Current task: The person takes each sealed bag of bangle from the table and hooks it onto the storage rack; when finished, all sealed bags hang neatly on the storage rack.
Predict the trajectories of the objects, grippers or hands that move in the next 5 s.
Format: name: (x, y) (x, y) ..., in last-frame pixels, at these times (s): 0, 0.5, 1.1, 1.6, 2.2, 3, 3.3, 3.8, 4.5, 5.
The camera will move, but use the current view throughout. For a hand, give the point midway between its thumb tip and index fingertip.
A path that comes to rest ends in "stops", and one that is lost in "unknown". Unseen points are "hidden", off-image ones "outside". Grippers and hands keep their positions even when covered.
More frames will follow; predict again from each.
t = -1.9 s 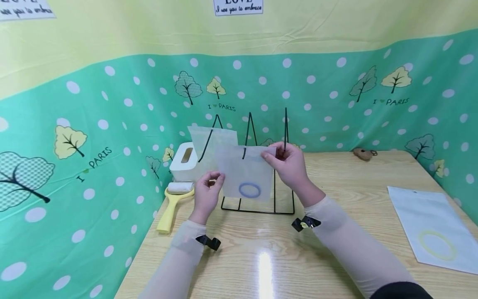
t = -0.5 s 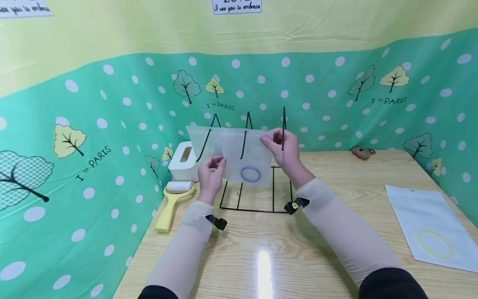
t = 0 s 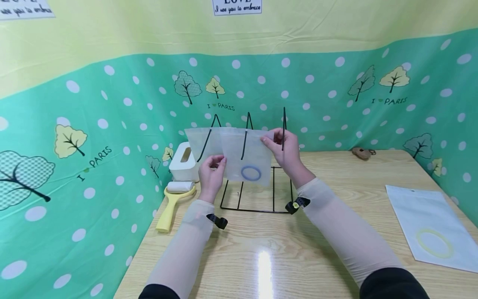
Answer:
left hand: (222, 158) (222, 158) (221, 158) (221, 160) (221, 173) (226, 196) (227, 199) (225, 201) stops
right hand: (262, 137) (263, 138) (266, 140) (274, 142) (310, 150) (371, 158) (390, 162) (410, 165) (425, 173) (425, 181)

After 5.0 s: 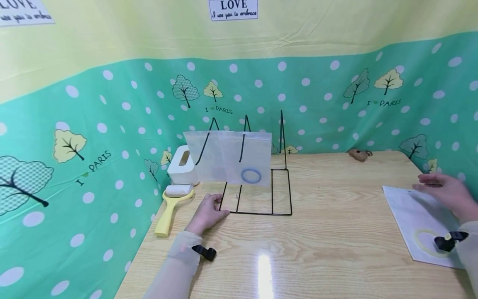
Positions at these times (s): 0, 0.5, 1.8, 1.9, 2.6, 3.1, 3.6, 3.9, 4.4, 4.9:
translucent sealed bag with yellow bangle: (427, 225) (427, 225) (419, 224) (418, 224) (395, 209) (387, 198) hidden hidden (369, 169) (364, 161)

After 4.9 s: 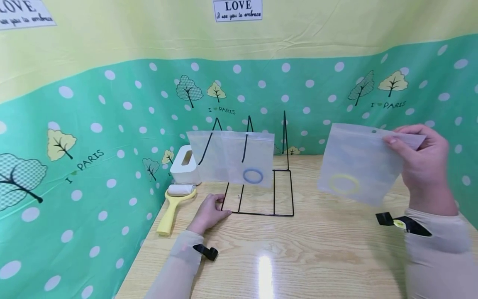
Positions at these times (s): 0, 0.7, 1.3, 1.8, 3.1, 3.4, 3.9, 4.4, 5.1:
translucent sealed bag with yellow bangle: (364, 163) (350, 168) (332, 175) (316, 181) (285, 183) (282, 180) (281, 176) (281, 168) (280, 161)
left hand: (224, 205) (224, 205) (228, 200) (242, 196) (257, 193) (254, 188) (253, 182) (255, 174) (254, 165)
right hand: (390, 137) (375, 143) (354, 148) (336, 155) (304, 161) (301, 156) (298, 152) (298, 143) (298, 136)

